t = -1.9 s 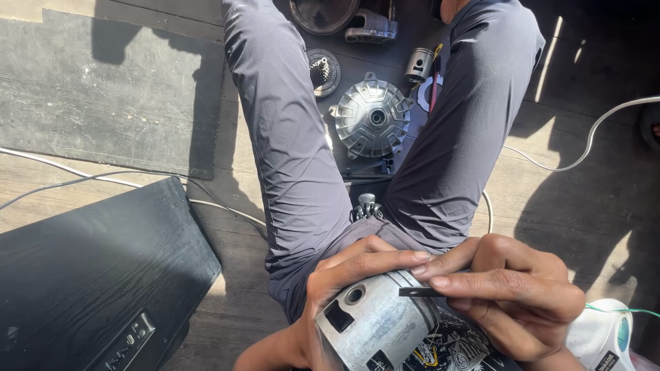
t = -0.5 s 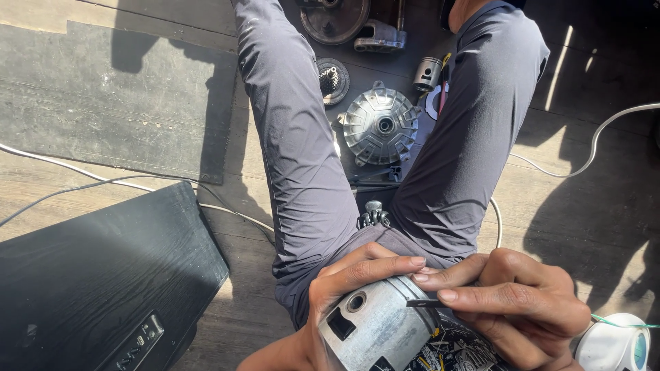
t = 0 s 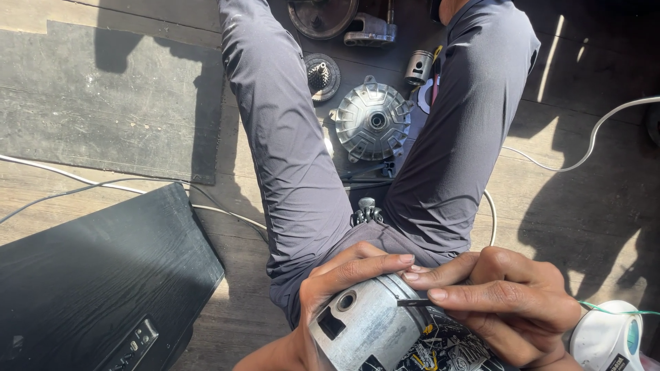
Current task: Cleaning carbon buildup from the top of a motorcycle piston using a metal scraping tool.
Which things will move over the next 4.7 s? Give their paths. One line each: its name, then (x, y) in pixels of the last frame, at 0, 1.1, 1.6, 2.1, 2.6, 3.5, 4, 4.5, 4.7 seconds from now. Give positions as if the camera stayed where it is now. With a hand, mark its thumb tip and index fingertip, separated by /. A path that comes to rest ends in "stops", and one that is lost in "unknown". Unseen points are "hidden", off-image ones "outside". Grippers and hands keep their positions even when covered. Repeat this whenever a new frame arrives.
large silver piston: (369, 326) (358, 316) (358, 322) (358, 324) (359, 319) (345, 295) (350, 317) (348, 317) (354, 313)
flat dark metal scraper blade: (420, 303) (421, 315) (410, 291) (410, 298) (415, 298) (413, 302) (412, 285) (402, 292) (413, 295)
left hand: (384, 356)/(407, 259) (343, 359)/(398, 248) (376, 323)/(392, 254) (376, 334)/(392, 257) (389, 305)/(395, 252) (305, 327)/(378, 228) (369, 341)/(381, 246) (358, 361)/(380, 249) outside/(317, 291)
right hand: (454, 309)/(440, 298) (451, 310)/(441, 312) (435, 307)/(432, 283) (435, 310)/(431, 295) (445, 311)/(436, 294) (436, 311)/(434, 301) (436, 298)/(435, 277) (427, 310)/(425, 290) (440, 312)/(437, 295)

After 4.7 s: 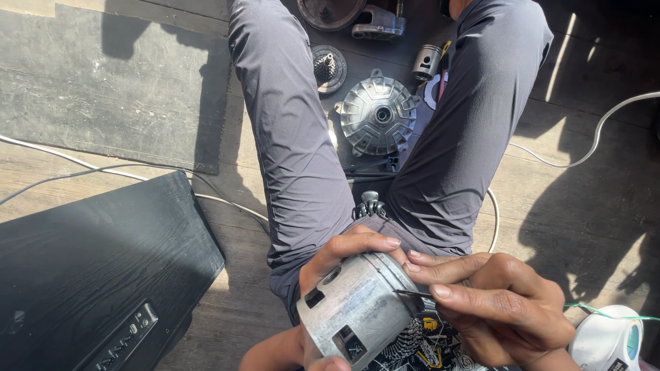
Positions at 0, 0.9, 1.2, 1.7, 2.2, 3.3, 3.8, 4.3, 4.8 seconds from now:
large silver piston: (357, 310) (355, 304) (360, 308) (391, 310) (396, 308) (398, 307) (401, 303) (406, 312) (405, 311)
flat dark metal scraper blade: (418, 294) (432, 294) (442, 292) (455, 310) (434, 305) (432, 289) (435, 284) (447, 309) (436, 304)
left hand: (333, 370)/(319, 288) (334, 346)/(395, 240) (339, 356)/(400, 250) (367, 369)/(368, 302) (414, 350)/(366, 305) (399, 370)/(380, 277) (410, 363)/(381, 278) (398, 368)/(387, 294) (403, 369)/(388, 286)
right hand: (444, 311)/(442, 295) (454, 306)/(458, 283) (466, 307)/(469, 284) (477, 311)/(489, 263) (459, 308)/(463, 297) (452, 306)/(465, 290) (463, 295)/(466, 281) (475, 314)/(481, 302) (463, 312)/(467, 300)

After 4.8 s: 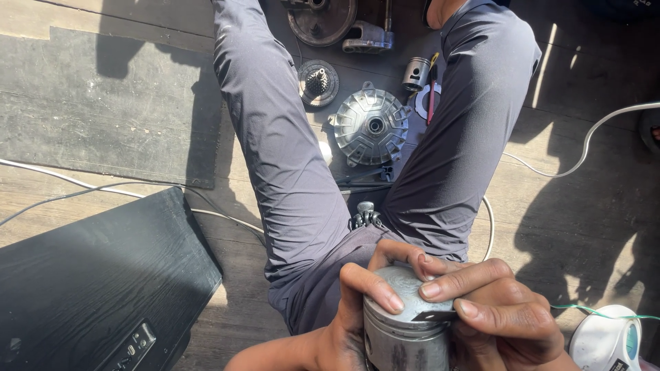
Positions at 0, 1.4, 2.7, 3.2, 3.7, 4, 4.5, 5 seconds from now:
large silver piston: (406, 326) (404, 325) (408, 320) (404, 319) (400, 314) (392, 307) (389, 301) (385, 299)
flat dark metal scraper blade: (437, 316) (437, 304) (438, 300) (441, 280) (421, 305) (405, 305) (400, 303) (397, 306)
left hand: outside/(389, 301) outside/(387, 299) (417, 370)/(392, 290) outside/(397, 272) (421, 360)/(398, 264) outside/(389, 254) outside/(382, 249) outside/(376, 248)
right hand: (464, 324)/(468, 313) (464, 318)/(466, 305) (462, 313)/(464, 305) (462, 288)/(468, 273) (446, 306)/(446, 304) (431, 306)/(423, 305) (426, 302)/(416, 297) (422, 305)/(411, 301)

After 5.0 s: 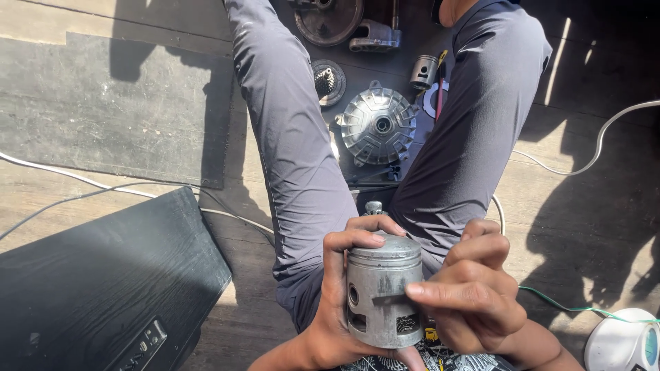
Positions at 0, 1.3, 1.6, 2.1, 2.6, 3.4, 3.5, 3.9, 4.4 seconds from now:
large silver piston: (385, 292) (392, 300) (389, 291) (393, 290) (395, 295) (379, 283) (378, 280) (375, 279) (368, 271)
flat dark metal scraper blade: (397, 300) (413, 285) (409, 274) (407, 303) (418, 266) (388, 311) (386, 314) (380, 311) (376, 274)
left hand: (421, 370)/(375, 241) outside/(391, 246) (434, 367)/(391, 239) (428, 364)/(398, 239) outside/(403, 240) (416, 369)/(381, 229) (417, 364)/(378, 226) (417, 354)/(377, 227) (417, 341)/(372, 224)
right hand: (422, 299)/(411, 295) (439, 280)/(429, 282) (432, 271)/(424, 271) (429, 302)/(419, 302) (440, 268)/(431, 262) (421, 302)/(403, 305) (422, 314)/(400, 310) (412, 312)/(394, 304) (404, 274)/(389, 273)

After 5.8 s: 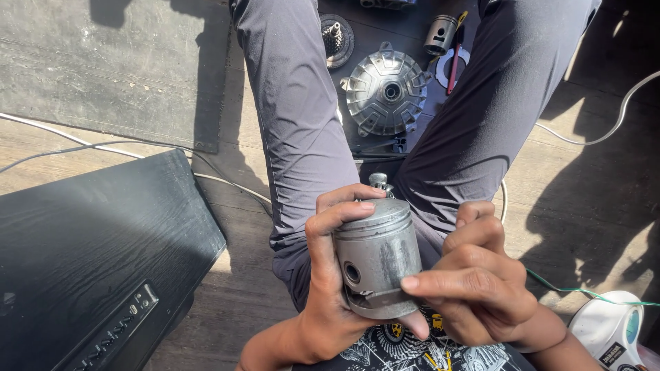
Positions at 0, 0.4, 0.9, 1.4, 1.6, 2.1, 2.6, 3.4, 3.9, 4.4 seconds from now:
large silver piston: (377, 259) (379, 261) (378, 263) (384, 264) (384, 269) (384, 268) (390, 275) (395, 282) stops
flat dark metal scraper blade: (393, 297) (393, 305) (390, 302) (396, 312) (394, 310) (392, 317) (427, 287) (432, 270) (432, 263) (434, 264)
left hand: (431, 334)/(362, 203) (435, 333)/(360, 208) (429, 342)/(356, 211) (434, 340)/(364, 212) (435, 346)/(366, 217) (442, 344)/(365, 218) (443, 357)/(376, 226) (438, 353)/(406, 246) (442, 344)/(406, 232) (446, 331)/(394, 228)
right hand: (422, 295)/(408, 287) (424, 302)/(409, 299) (424, 298)/(411, 295) (434, 311)/(418, 304) (428, 309)/(416, 298) (427, 319)/(413, 308) (465, 276)/(448, 270) (465, 261)/(448, 253) stops

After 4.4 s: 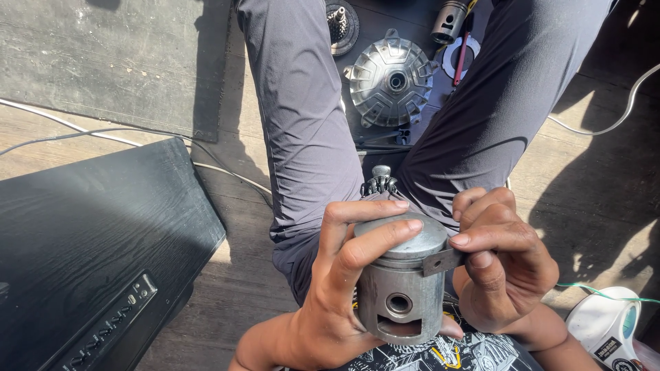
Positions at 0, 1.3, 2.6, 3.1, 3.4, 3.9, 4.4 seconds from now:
large silver piston: (401, 279) (396, 268) (401, 276) (383, 267) (373, 265) (355, 255) (359, 257)
flat dark metal scraper blade: (444, 261) (435, 253) (437, 258) (418, 262) (415, 268) (398, 273) (408, 301)
left hand: (457, 330)/(408, 224) (439, 295)/(409, 216) (445, 346)/(403, 209) (435, 334)/(373, 195) (421, 325)/(358, 195) (395, 304)/(334, 186) (395, 307)/(341, 188)
right hand: (478, 254)/(461, 246) (469, 248)/(454, 239) (454, 265)/(448, 243) (444, 298)/(418, 241) (432, 301)/(418, 246) (419, 293)/(402, 252) (417, 319)/(407, 283)

